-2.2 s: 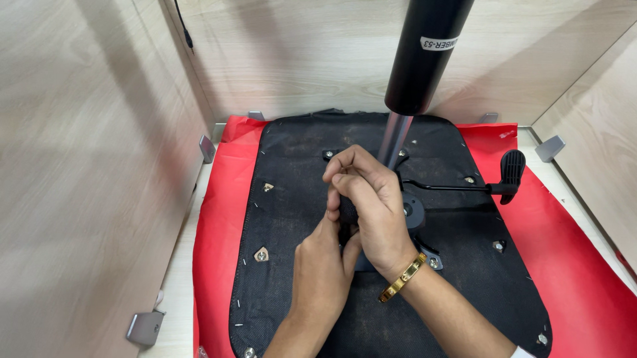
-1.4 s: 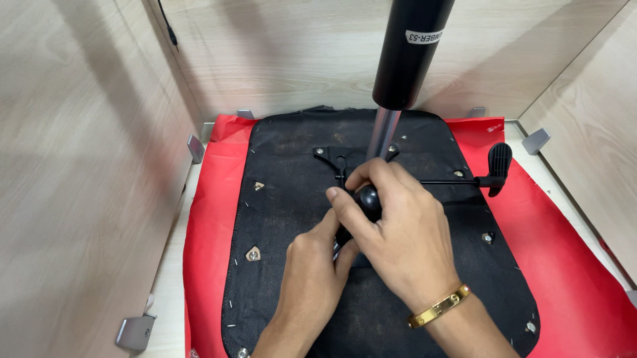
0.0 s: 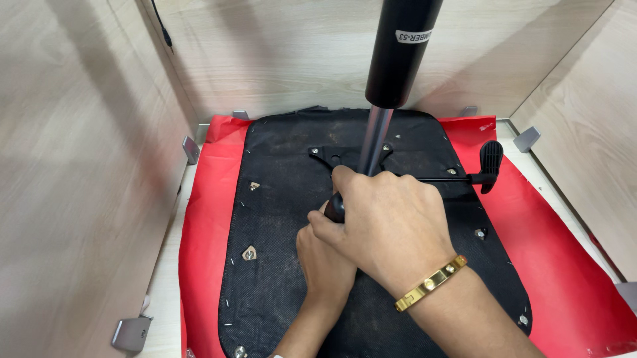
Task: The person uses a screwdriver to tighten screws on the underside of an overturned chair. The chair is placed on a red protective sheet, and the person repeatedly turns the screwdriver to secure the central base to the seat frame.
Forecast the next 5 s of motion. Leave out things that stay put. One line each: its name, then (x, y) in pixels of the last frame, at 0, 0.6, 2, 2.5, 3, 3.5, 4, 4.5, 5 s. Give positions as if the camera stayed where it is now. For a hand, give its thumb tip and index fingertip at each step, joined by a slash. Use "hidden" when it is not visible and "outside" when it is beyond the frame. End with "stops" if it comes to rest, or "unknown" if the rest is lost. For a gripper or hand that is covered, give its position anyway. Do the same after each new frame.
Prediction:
left hand: (354, 215)/(353, 227) (371, 224)/(360, 239) (364, 234)/(355, 240) (356, 207)/(353, 233) (358, 204)/(351, 227) (335, 260)/(323, 242) (329, 260)/(321, 251) stops
right hand: (312, 218)/(348, 197) (318, 227)/(343, 201) (315, 237)/(342, 189) (321, 231)/(338, 192) (319, 226)/(327, 199) (318, 214)/(322, 174) (320, 221)/(323, 188) (333, 219)/(324, 191) (312, 199)/(328, 171)

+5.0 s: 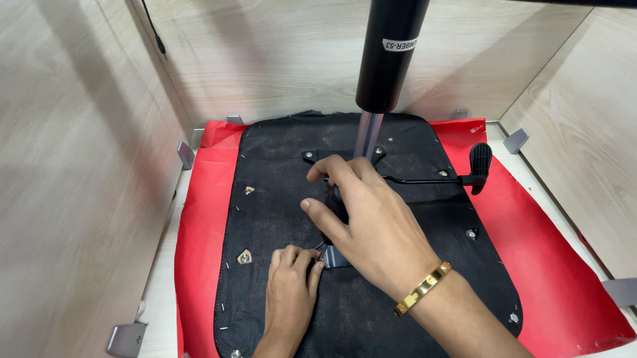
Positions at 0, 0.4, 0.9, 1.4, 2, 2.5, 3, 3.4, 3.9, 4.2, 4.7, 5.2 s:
black-handled screwdriver: (333, 211) (305, 215) (313, 209) (306, 212) (326, 208) (331, 201) (326, 203) (332, 203) (340, 208) (339, 210) (340, 205) (329, 204)
left hand: (321, 263)/(316, 255) (320, 266)/(313, 258) (323, 264)/(315, 259) (322, 266)/(314, 256) (328, 259)/(318, 235) (327, 245)/(324, 239) (323, 245)/(318, 237) (332, 248)/(323, 244) (332, 251)/(324, 248) (333, 250)/(325, 245) (332, 249)/(323, 243) (328, 249)/(322, 246)
right hand: (303, 204)/(318, 176) (270, 225)/(284, 186) (292, 212)/(291, 194) (273, 212)/(286, 192) (301, 198)/(309, 178) (313, 189)/(316, 169) (305, 193)/(304, 174) (342, 181)/(321, 176) (335, 172)/(332, 187) (339, 170)/(334, 170) (344, 177)/(353, 158) (337, 172)/(317, 178)

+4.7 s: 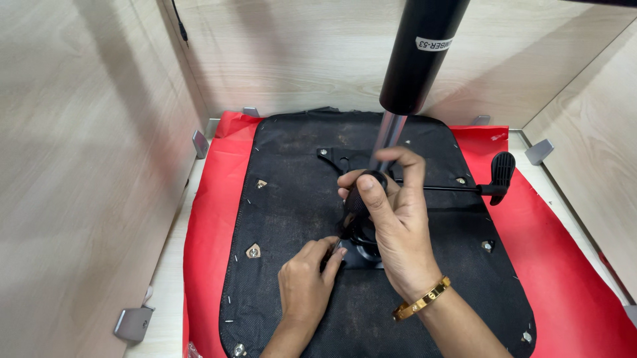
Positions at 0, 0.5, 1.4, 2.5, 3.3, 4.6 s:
black-handled screwdriver: (356, 207) (344, 206) (351, 205) (342, 209) (362, 213) (346, 215)
left hand: (342, 251)/(334, 244) (338, 250)/(333, 247) (342, 248)/(335, 242) (355, 222)/(334, 197) (367, 243)/(347, 235) (358, 237)/(341, 221)
right hand: (366, 180)/(376, 160) (359, 174)/(336, 179) (375, 172)/(343, 185) (352, 175)/(330, 177) (375, 168)/(362, 165) (340, 176)/(326, 184)

